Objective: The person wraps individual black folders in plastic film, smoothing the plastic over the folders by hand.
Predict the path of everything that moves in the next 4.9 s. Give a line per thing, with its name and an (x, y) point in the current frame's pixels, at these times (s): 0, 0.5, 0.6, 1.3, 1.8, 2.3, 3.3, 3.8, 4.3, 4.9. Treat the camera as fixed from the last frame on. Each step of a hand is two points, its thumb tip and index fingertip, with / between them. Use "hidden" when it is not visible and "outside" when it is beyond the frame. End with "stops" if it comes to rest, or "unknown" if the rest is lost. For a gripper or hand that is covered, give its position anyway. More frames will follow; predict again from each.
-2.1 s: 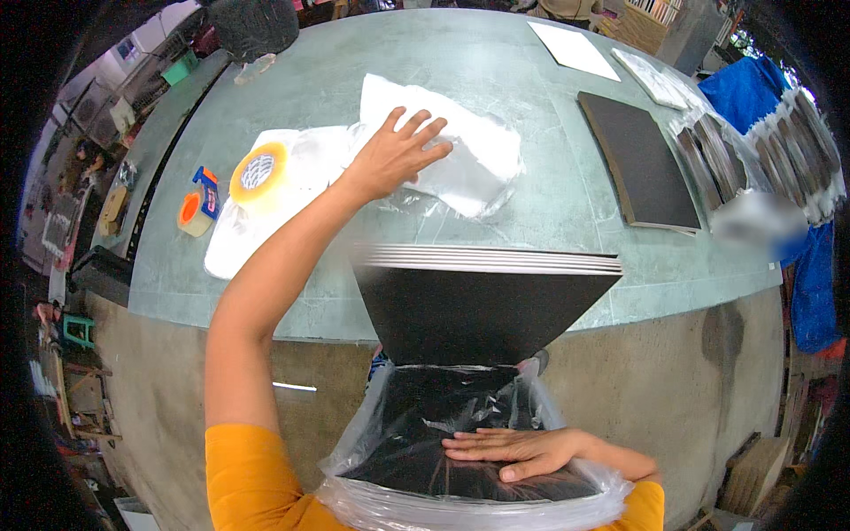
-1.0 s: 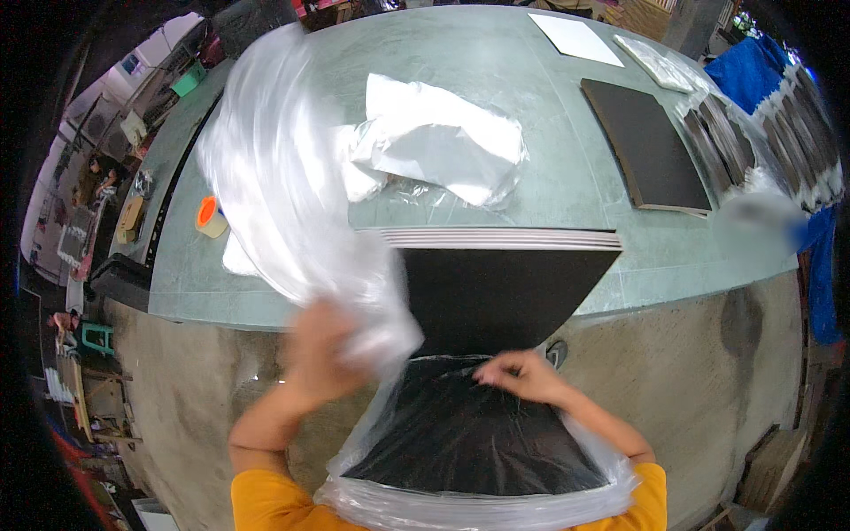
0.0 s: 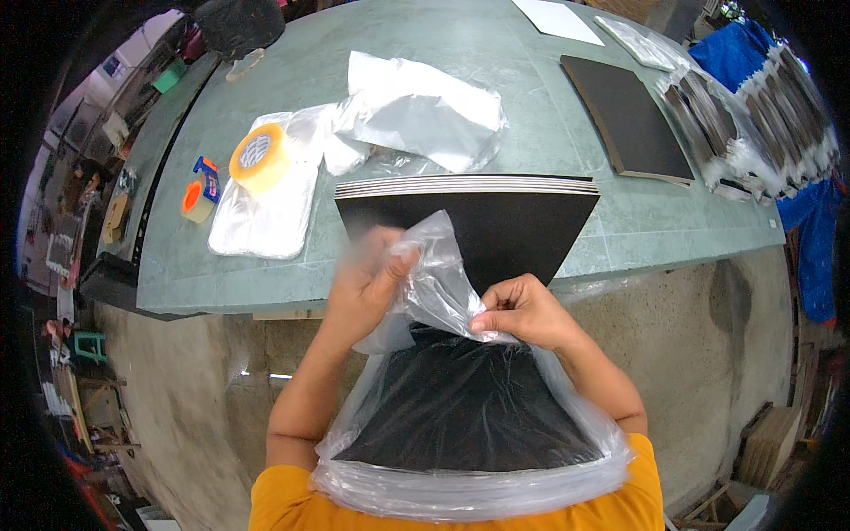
clear plastic bag: (436, 281) (489, 302) (478, 313) (461, 323) (420, 302) (436, 368) (428, 231) (466, 268) (474, 359) (506, 337)
clear plastic bag: hidden hidden hidden (355, 321) (337, 311) (341, 313) (349, 317) (357, 315) (347, 300) (345, 301)
black and white folder board: (491, 242) (491, 242) (491, 242) (491, 242) (491, 242) (491, 242) (491, 242) (466, 259) (474, 345) (494, 290)
left hand: (415, 247)/(409, 254) (351, 316)/(350, 324) (263, 318)/(267, 320) (487, 328)/(465, 327) (470, 368)/(453, 339) (417, 346)/(434, 339) (314, 224)/(310, 172) (315, 280)/(346, 233) (327, 353)/(347, 321) (309, 306)/(300, 282)
right hand: (475, 328)/(479, 322) (603, 261)/(588, 267) (624, 264)/(612, 270) (487, 294)/(480, 300) (514, 319)/(519, 269) (498, 408)/(481, 401) (593, 228)/(584, 189) (622, 258)/(608, 226) (626, 349)/(615, 323) (681, 339)/(673, 318)

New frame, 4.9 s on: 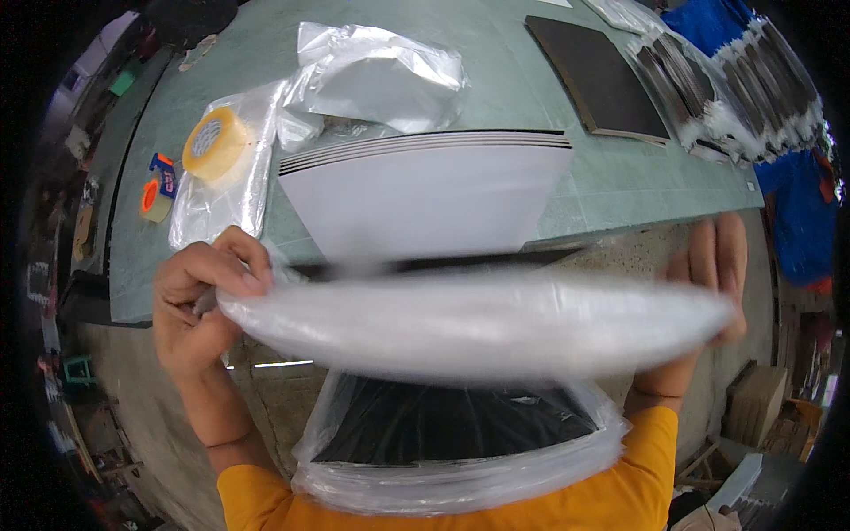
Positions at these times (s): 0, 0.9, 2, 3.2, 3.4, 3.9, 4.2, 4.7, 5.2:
clear plastic bag: (478, 325) (389, 216) (435, 247) (442, 384) (457, 387) (442, 399) stops
clear plastic bag: (301, 290) (298, 294) (301, 300) (325, 336) (323, 324) (401, 277) (416, 311) (410, 284) (407, 290)
black and white folder board: (458, 269) (413, 266) (439, 271) (435, 376) (448, 388) stops
left hand: (255, 305)/(243, 280) (258, 214)/(237, 178) (279, 240)/(288, 209) (368, 403)/(386, 388) (398, 327)/(404, 313) (395, 271)/(390, 241) (407, 280)/(394, 266) (336, 273)/(331, 289) (371, 307)/(361, 311)
right hand: (678, 310)/(669, 287) (596, 198)/(577, 156) (606, 253)/(609, 236) (556, 395)/(512, 391) (466, 339)/(459, 316) (415, 324)/(403, 311) (436, 314)/(432, 305) (457, 266)/(447, 280) (412, 299)/(419, 314)

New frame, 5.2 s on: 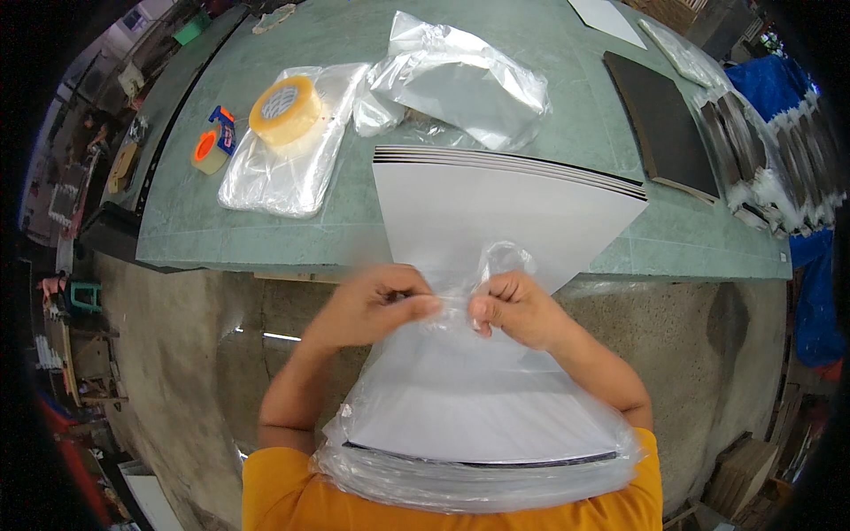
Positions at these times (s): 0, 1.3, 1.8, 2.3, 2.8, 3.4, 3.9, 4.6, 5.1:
clear plastic bag: (471, 295) (456, 292) (504, 328) (493, 303) (477, 229) (497, 316) (479, 387) stops
clear plastic bag: hidden hidden hidden hidden hidden hidden hidden (471, 72) (488, 77)
black and white folder board: (494, 219) (494, 219) (494, 219) (494, 219) (494, 219) (497, 306) (483, 386) stops
left hand: (431, 304)/(418, 305) (430, 277)/(433, 267) (394, 389)/(407, 362) (371, 329)/(376, 320) (310, 187)/(310, 134) (367, 306)/(386, 289) (376, 380)/(399, 380) (390, 100)/(380, 98) (473, 52)/(475, 52)
right hand: (475, 304)/(475, 320) (506, 379)/(481, 374) (561, 347)/(572, 332) (576, 334)/(579, 319) (629, 263)/(627, 215) (590, 312)/(584, 299) (588, 356)/(565, 347) (486, 330)/(481, 318) (487, 327)/(482, 317)

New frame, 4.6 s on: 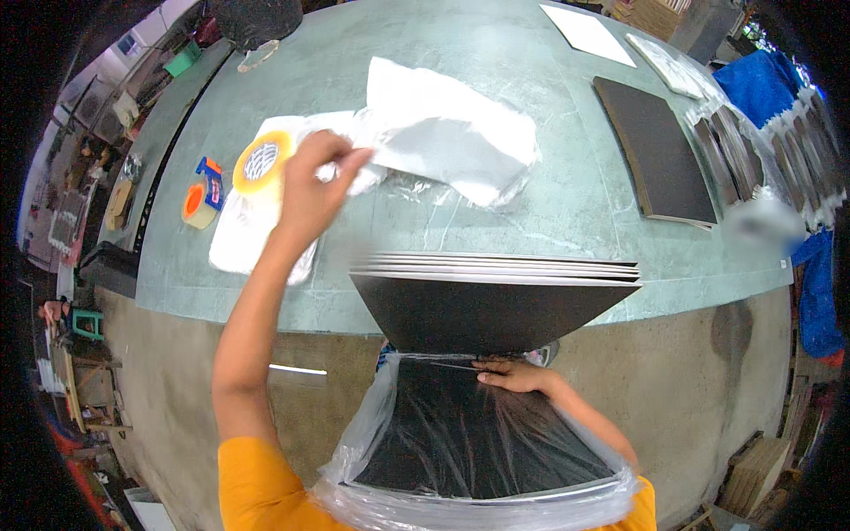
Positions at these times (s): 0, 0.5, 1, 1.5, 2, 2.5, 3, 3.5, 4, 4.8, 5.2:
clear plastic bag: (452, 133) (471, 131) (397, 29) (358, 374) (460, 333) (517, 355) (441, 373) (412, 358) (473, 401) (474, 423) (475, 375)
clear plastic bag: hidden hidden hidden hidden hidden hidden hidden hidden hidden (323, 345) (342, 312)
left hand: (368, 171)/(357, 169) (455, 103)/(457, 101) (338, 42)/(321, 37) (455, 415)/(456, 396) (414, 311)/(417, 297) (350, 334)/(348, 344) (495, 429)/(480, 419) (406, 401)/(386, 363) (462, 345)/(468, 362) (421, 411)/(431, 395) (369, 381)/(371, 369)
right hand: (481, 380)/(477, 365) (482, 377)/(478, 364) (483, 377)/(476, 363) (497, 384)/(463, 351) (523, 358)/(515, 359) (650, 333)/(624, 337) (516, 379)/(510, 386) (519, 409)/(516, 396) (483, 461)/(478, 448) (554, 443)/(558, 436) (564, 398)/(562, 385)

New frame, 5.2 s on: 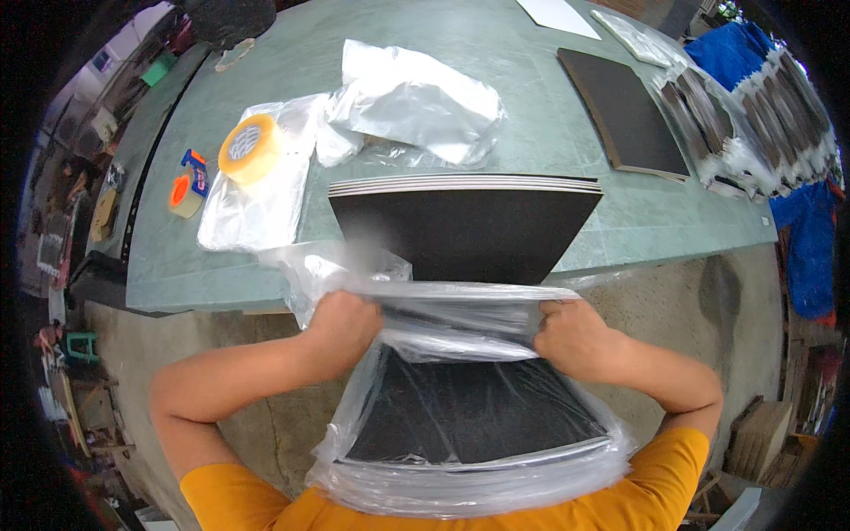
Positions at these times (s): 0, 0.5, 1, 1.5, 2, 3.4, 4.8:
clear plastic bag: (458, 319) (442, 247) (470, 282) (477, 305) (471, 313) (472, 390) (471, 413)
clear plastic bag: (325, 272) (324, 328) (341, 323) hidden hidden hidden (436, 316)
black and white folder board: (465, 239) (465, 239) (470, 242) (477, 266) (470, 280) (473, 390) (470, 407)
left hand: (356, 339)/(357, 327) (293, 236)/(299, 182) (317, 259)/(338, 224) (327, 283)/(337, 240) (320, 312)/(335, 280) (394, 321)/(393, 318) (421, 284)/(411, 286)
right hand: (551, 340)/(547, 328) (596, 256)/(585, 206) (614, 272)/(611, 239) (611, 285)/(616, 260) (616, 280)/(621, 263) (525, 305)/(527, 304) (485, 313)/(478, 288)

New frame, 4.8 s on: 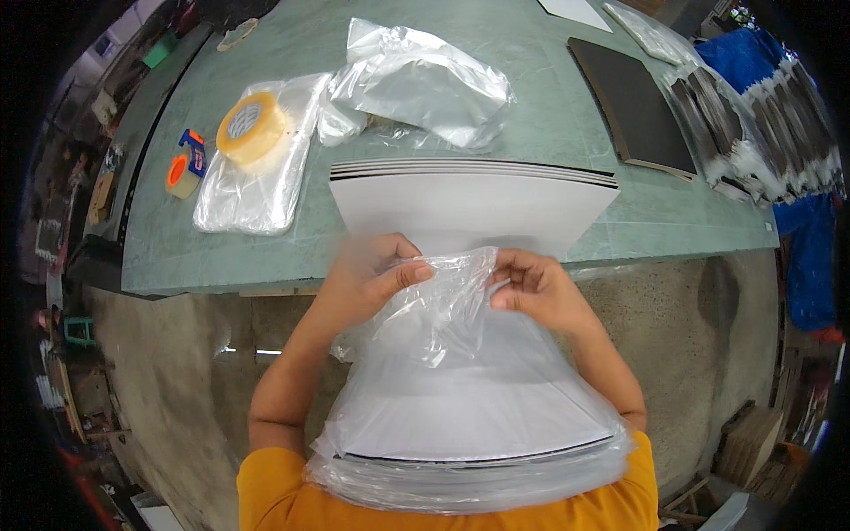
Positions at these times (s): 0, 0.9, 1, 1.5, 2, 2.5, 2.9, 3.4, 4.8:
clear plastic bag: (438, 303) (415, 274) (462, 288) (471, 300) (455, 332) (533, 296) (466, 236) (465, 323) (469, 384)
black and white folder board: (471, 216) (471, 216) (471, 216) (471, 216) (471, 216) (471, 216) (455, 237) (466, 273) (469, 385)
left hand: (424, 269)/(413, 269) (479, 321)/(459, 319) (398, 274)/(388, 282) (489, 334)/(480, 319) (401, 341)/(422, 342) (383, 353)/(373, 348) (308, 240)/(337, 182) (361, 318)/(370, 309) (342, 311)/(341, 307)
right hand: (489, 302)/(483, 275) (510, 279)/(501, 298) (539, 268)/(524, 288) (538, 289)/(515, 262) (521, 385)/(514, 393) (633, 243)/(635, 232) (635, 238)/(621, 189) (539, 314)/(538, 308) (475, 353)/(461, 337)

